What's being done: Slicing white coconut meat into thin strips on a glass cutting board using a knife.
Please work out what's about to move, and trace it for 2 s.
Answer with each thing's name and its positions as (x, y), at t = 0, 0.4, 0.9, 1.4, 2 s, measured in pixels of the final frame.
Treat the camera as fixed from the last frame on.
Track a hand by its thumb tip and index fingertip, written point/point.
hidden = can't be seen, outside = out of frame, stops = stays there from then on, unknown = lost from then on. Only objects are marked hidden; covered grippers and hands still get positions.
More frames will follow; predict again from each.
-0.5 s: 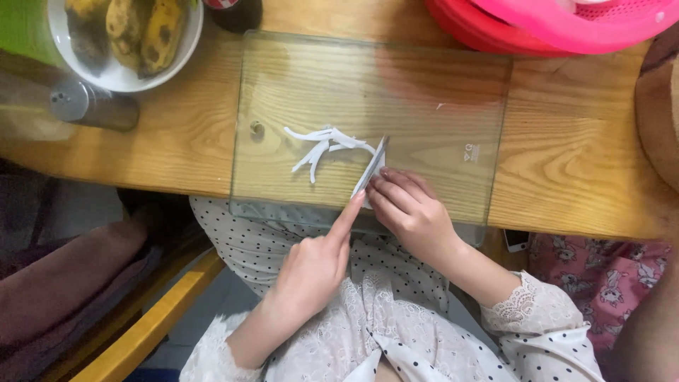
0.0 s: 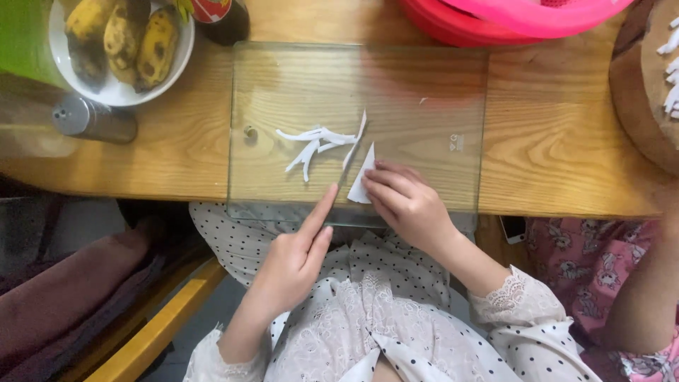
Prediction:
small kitchen knife: (346, 170) (327, 178) (378, 166) (392, 152) (328, 181)
thin white coconut strip: (355, 140) (344, 154) (384, 134) (372, 130) (372, 130)
left hand: (324, 231)/(334, 187) (312, 244)/(315, 200) (355, 234)/(365, 190) (371, 213)/(385, 171) (310, 243)/(314, 198)
right hand: (370, 190)/(364, 181) (374, 140)/(364, 130) (408, 138)/(419, 133) (411, 139)/(420, 134) (371, 187)/(366, 171)

